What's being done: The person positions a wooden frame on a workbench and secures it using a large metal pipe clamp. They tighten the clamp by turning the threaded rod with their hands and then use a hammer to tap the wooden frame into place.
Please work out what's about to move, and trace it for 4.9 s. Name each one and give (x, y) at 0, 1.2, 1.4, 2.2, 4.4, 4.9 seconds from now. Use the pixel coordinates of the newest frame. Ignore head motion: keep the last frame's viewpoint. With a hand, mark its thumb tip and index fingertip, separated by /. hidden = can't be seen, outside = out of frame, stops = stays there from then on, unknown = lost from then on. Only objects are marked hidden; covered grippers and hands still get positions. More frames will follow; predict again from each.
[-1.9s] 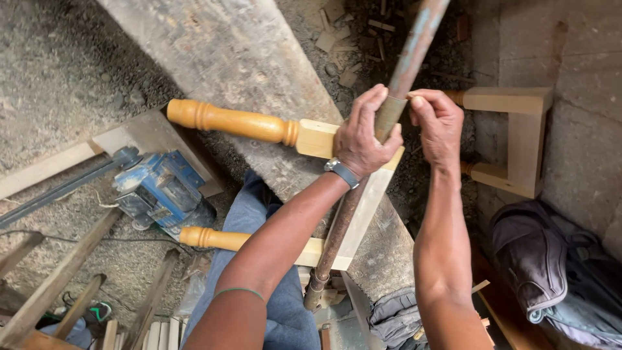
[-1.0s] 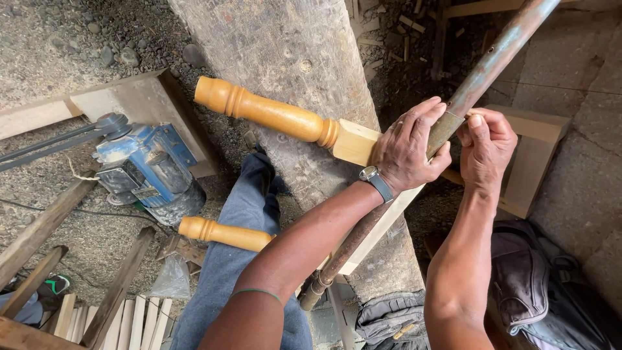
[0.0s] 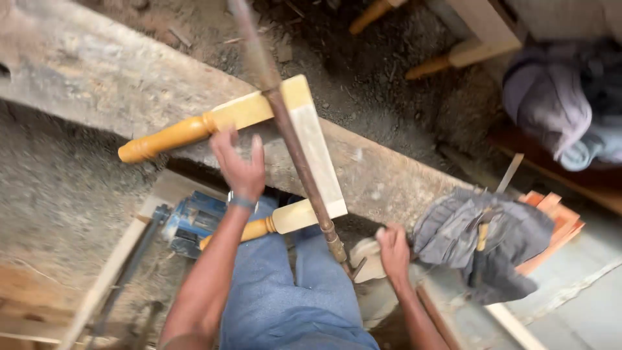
long rusty metal pipe clamp: (292, 141) (293, 160) (288, 160) (294, 155) (317, 146) (318, 141)
left hand: (260, 144)/(236, 127) (328, 221)/(319, 219) (329, 220)/(317, 217) (339, 227)/(326, 223) (349, 224)/(333, 219) (351, 225)/(335, 221)
right hand: (379, 238)/(388, 226) (352, 286)/(364, 279) (348, 285)/(360, 277) (354, 287)/(361, 278) unknown

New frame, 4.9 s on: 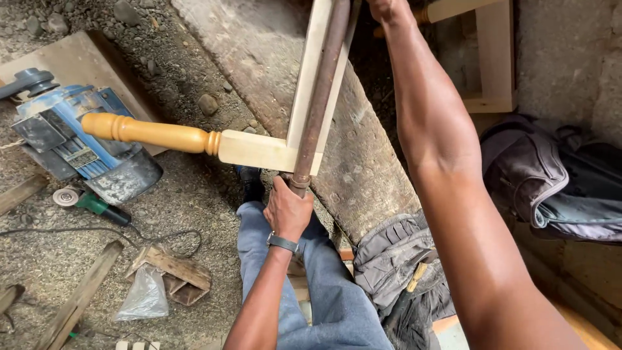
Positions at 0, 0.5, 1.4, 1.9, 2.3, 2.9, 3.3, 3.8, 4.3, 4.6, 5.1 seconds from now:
wooden frame with two turned legs: (311, 68) (307, 80) (340, 97) (332, 98) (319, 93) (328, 88) (334, 88) (335, 85) (339, 57) (341, 53) (334, 60)
long rusty metal pipe clamp: (328, 63) (320, 73) (320, 89) (320, 70) (329, 63) (342, 73) (346, 70) (350, 69) (365, 41) (365, 45) (364, 46)
left hand: (305, 196)/(286, 185) (307, 193)/(282, 186) (303, 111)/(339, 80) (300, 87)/(344, 62) (313, 82)/(331, 57) (344, 97)/(339, 49) (345, 98)/(342, 45) (338, 91)/(340, 48) (346, 95)/(341, 47) (342, 94)/(339, 46) (342, 100)/(338, 51)

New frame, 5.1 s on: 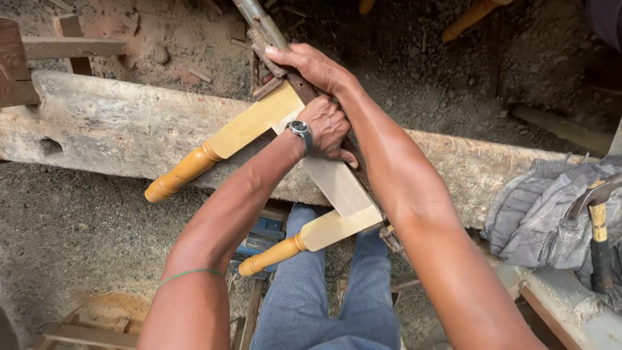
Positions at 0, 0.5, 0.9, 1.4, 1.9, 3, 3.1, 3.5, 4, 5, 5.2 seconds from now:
long rusty metal pipe clamp: (338, 134) (339, 136) (345, 147) (334, 151) (330, 146) (333, 148) (330, 144) (333, 149) stops
right hand: (267, 51)/(273, 72) (270, 51)/(268, 64) (478, 162)/(467, 150) (428, 282)/(441, 272) (421, 283)/(419, 272) (418, 284)/(434, 270) (418, 284)/(414, 279) (412, 287)/(435, 274) (441, 266)/(416, 268) (434, 263)/(409, 276) (441, 280)/(443, 275)

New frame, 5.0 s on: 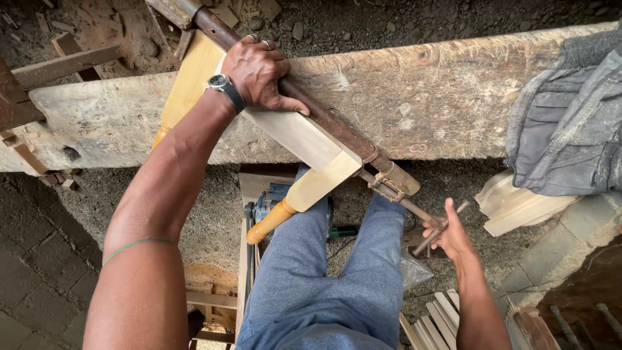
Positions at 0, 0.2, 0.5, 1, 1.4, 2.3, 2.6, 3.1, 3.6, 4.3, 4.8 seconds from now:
wooden frame with two turned legs: (277, 126) (275, 121) (277, 125) (277, 124) (279, 122) (262, 105) (265, 111) (265, 115) (266, 115) (266, 112) (261, 101)
long rusty metal pipe clamp: (290, 90) (290, 89) (287, 93) (293, 98) (295, 98) (297, 82) (300, 85) (301, 85) (304, 90) (301, 89) (290, 77)
left hand: (306, 115)/(274, 79) (307, 115)/(278, 76) (308, 101)/(276, 74) (304, 76)/(277, 75) (306, 75)/(279, 74) (335, 103)/(319, 110) (336, 103)/(321, 109) (337, 105)/(324, 114) (339, 104)/(321, 114) (350, 121)/(330, 135) (349, 118)/(332, 129)
right hand: (450, 201)/(424, 220) (459, 219)/(462, 213) (413, 222)/(440, 208) (433, 219)/(426, 216) (441, 203)/(424, 217) (458, 214)/(436, 215) (450, 206)/(433, 219) (441, 215)/(433, 213) (440, 226)/(440, 212) (430, 197)/(431, 208) (459, 241)/(449, 240)

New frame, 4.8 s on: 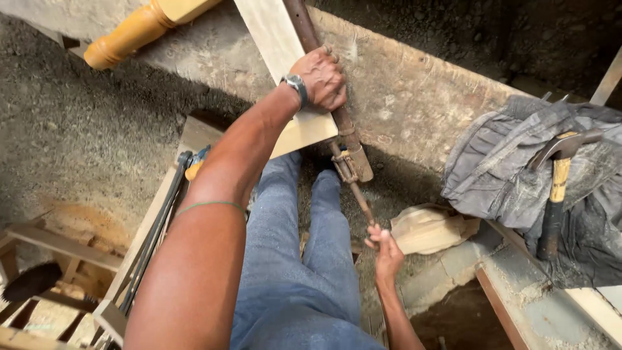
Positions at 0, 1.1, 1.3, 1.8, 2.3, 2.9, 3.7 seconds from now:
wooden frame with two turned legs: (272, 37) (267, 33) (267, 32) (275, 63) (275, 56) (280, 47) (276, 68)
long rusty metal pipe clamp: (305, 31) (297, 26) (294, 23) (292, 39) (272, 41) (262, 49) (255, 73)
left hand: (343, 91)/(324, 95) (341, 95)/(327, 93) (341, 110)/(329, 90) (289, 94)/(301, 55) (300, 57)/(291, 55) (258, 85)/(294, 61) (251, 39)/(263, 37)
right hand: (386, 236)/(378, 233) (332, 163)/(350, 162) (334, 158)/(350, 163) (331, 166)/(349, 168) (330, 175)/(345, 176) (323, 175)/(337, 175) (310, 191)/(331, 179)

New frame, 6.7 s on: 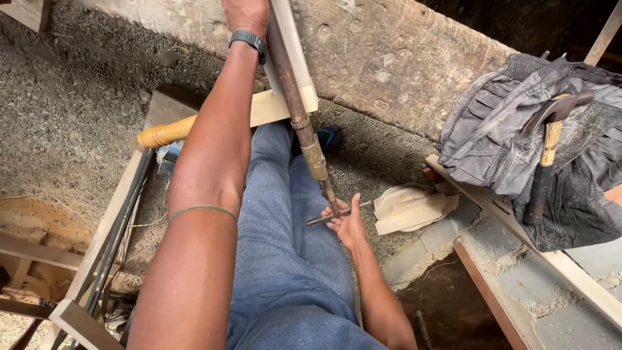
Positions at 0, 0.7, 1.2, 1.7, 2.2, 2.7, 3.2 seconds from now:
wooden frame with two turned legs: hidden hidden (279, 10) (280, 23) (290, 36) stops
long rusty metal pipe clamp: (277, 49) (285, 54) (256, 17) (255, 29) (263, 42) (269, 46) (273, 44)
right hand: (362, 198)/(339, 203) (343, 195)/(330, 204) (325, 205)/(330, 198) (355, 206)/(353, 199) (358, 204)/(350, 213) (349, 203)/(344, 211) (347, 224)/(365, 206)

